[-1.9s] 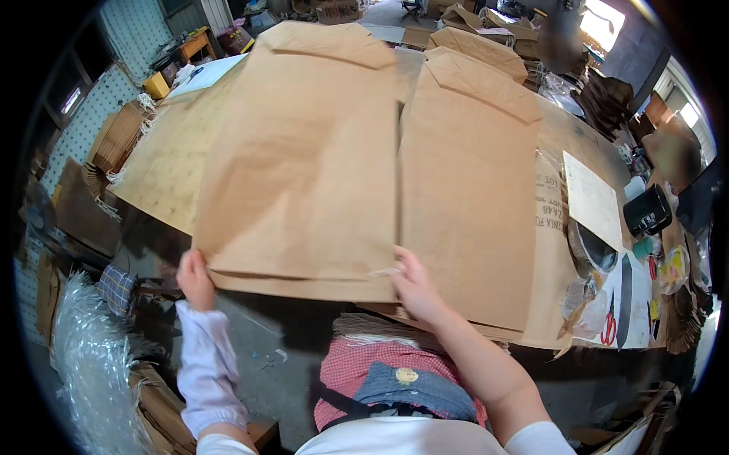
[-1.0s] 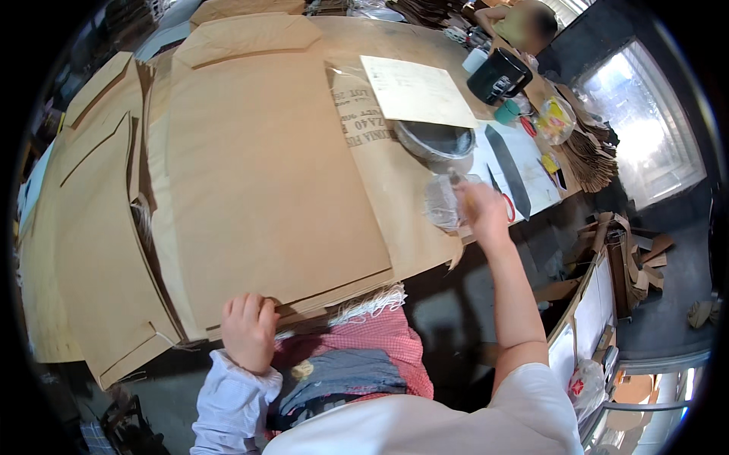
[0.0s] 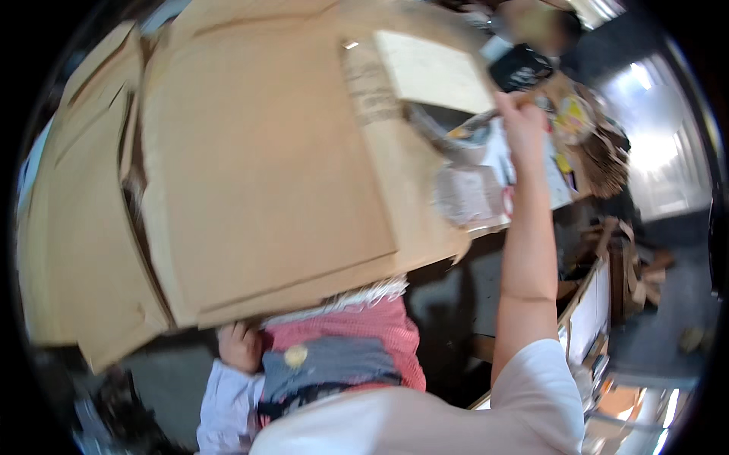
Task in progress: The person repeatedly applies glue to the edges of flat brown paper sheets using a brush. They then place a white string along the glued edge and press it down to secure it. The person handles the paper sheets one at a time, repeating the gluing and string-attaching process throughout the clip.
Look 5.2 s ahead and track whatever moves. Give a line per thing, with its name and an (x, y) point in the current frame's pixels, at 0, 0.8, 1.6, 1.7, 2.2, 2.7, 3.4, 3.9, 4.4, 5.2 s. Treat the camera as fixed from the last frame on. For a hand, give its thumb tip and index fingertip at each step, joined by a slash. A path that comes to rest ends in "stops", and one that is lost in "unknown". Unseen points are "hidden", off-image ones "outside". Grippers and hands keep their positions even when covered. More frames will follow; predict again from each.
brown paper bag: (262, 159) (262, 159) (262, 159) (262, 159) (262, 159) (262, 159) (278, 177) (278, 178) (273, 181) (268, 182)
wooden glue brush: (481, 121) (244, 290) (484, 186) (490, 201) (477, 216) stops
white string: hidden hidden hidden hidden (304, 322) (304, 255) (310, 254) (311, 252) (308, 256) hidden
left hand: (255, 333)/(257, 323) (237, 320)/(232, 314) (230, 320)/(226, 320) (233, 333)/(230, 334) (200, 340)/(199, 339) (209, 272)/(206, 265) (223, 290)/(233, 275) (224, 290)/(232, 276) (227, 292)/(234, 277) (287, 294)/(270, 249)
right hand: (498, 98)/(501, 110) (250, 287)/(249, 279) (484, 187)/(479, 183) (491, 208)/(488, 194) (399, 296)/(391, 293) (389, 240)/(398, 232) (392, 254)/(407, 242) (389, 249)/(412, 242) (384, 236)/(388, 230) (288, 291)/(280, 249)

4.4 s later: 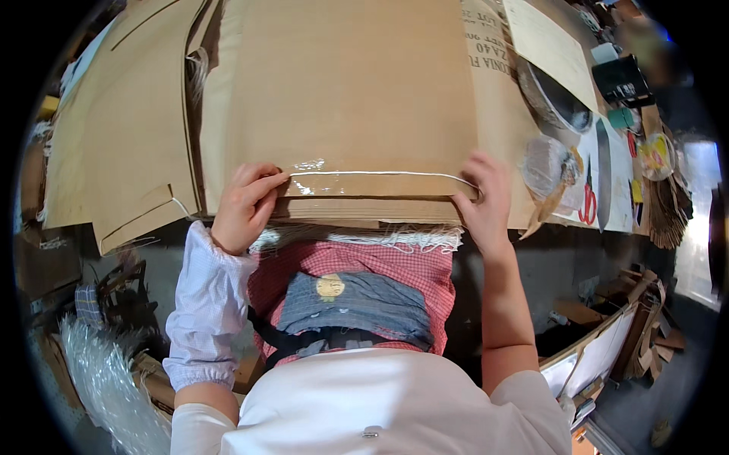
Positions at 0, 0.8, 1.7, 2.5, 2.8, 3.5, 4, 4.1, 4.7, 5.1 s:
brown paper bag: (355, 85) (353, 84) (273, 74) (138, 118) stops
wooden glue brush: (554, 196) (554, 196) (554, 196) (546, 186) (569, 189) (339, 179) (440, 173) (459, 176) (573, 178) (559, 192)
left hand: (270, 191)/(283, 177) (337, 210)/(333, 154) (169, 222)/(172, 228) (168, 231)/(168, 231) (309, 243)/(309, 230) (272, 256)/(267, 256) (270, 227)/(270, 216) (272, 226)/(272, 215) (269, 229)/(265, 229) (225, 283)/(222, 282)
right hand: (459, 178)/(466, 172) (339, 207)/(344, 158) (411, 164)/(414, 146) (546, 187)/(539, 160) (570, 198)/(577, 183) (325, 164)/(324, 170) (429, 158)/(438, 172) (449, 157)/(459, 170) (580, 182)/(579, 169) (388, 286)/(377, 278)

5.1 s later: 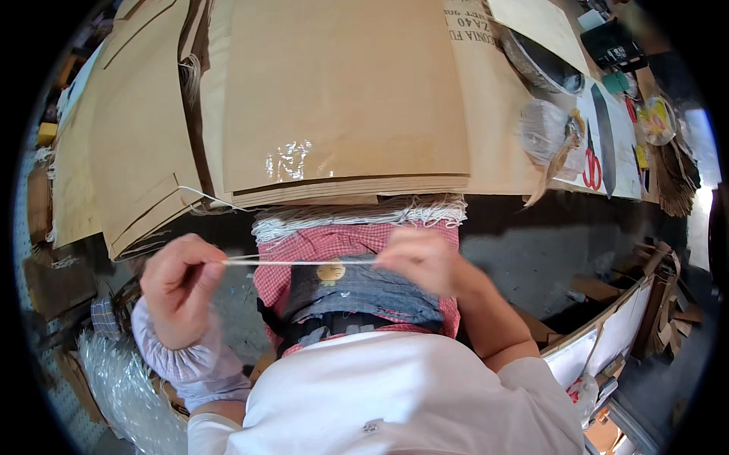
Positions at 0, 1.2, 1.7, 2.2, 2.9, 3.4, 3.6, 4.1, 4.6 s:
brown paper bag: (344, 80) (339, 79) (335, 78) (335, 74) (332, 49) (135, 119) (151, 127) (133, 118) (133, 118)
wooden glue brush: (558, 157) (558, 157) (558, 157) (558, 157) (558, 157) (558, 157) (558, 157) (568, 134) (598, 91)
white string: (302, 263) (359, 157) hidden hidden hidden hidden hidden hidden hidden
left hand: (221, 264)/(217, 263) (256, 180)/(264, 159) (261, 162)/(253, 161) (319, 197)/(278, 143) (254, 187)/(251, 201) (100, 238)/(107, 238) (107, 244)/(109, 243) (274, 206)/(269, 187) (301, 181)/(298, 166)
right hand: (390, 261)/(377, 254) (451, 155)/(463, 146) (431, 140)/(436, 142) (368, 176)/(393, 129) (485, 163)/(481, 140) (214, 161)/(209, 141) (215, 222)/(197, 197) (558, 157)/(557, 125) (596, 86)/(593, 95)

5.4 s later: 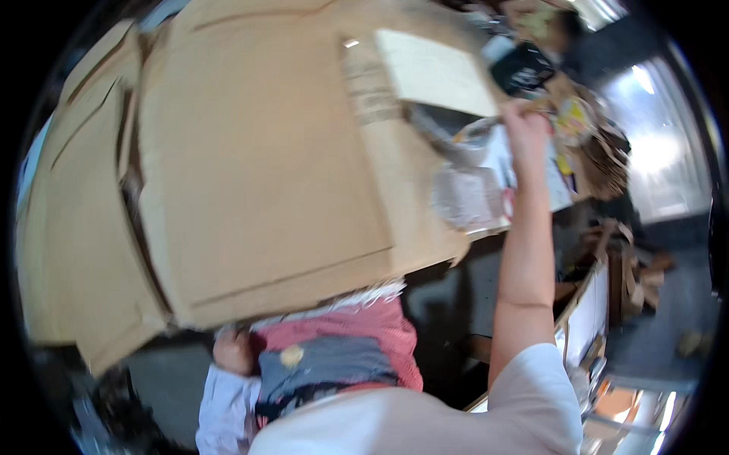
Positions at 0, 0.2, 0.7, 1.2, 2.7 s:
wooden glue brush: (490, 123) (393, 210) (250, 269) (353, 231) (475, 208)
left hand: (253, 340)/(249, 334) (247, 345)/(244, 344) (230, 354)/(225, 352) (238, 319)/(234, 311) (207, 267)/(206, 262)
right hand: (503, 106)/(508, 118) (409, 214)/(413, 194) (247, 274)/(242, 263) (346, 229)/(354, 226) (391, 226)/(385, 219)

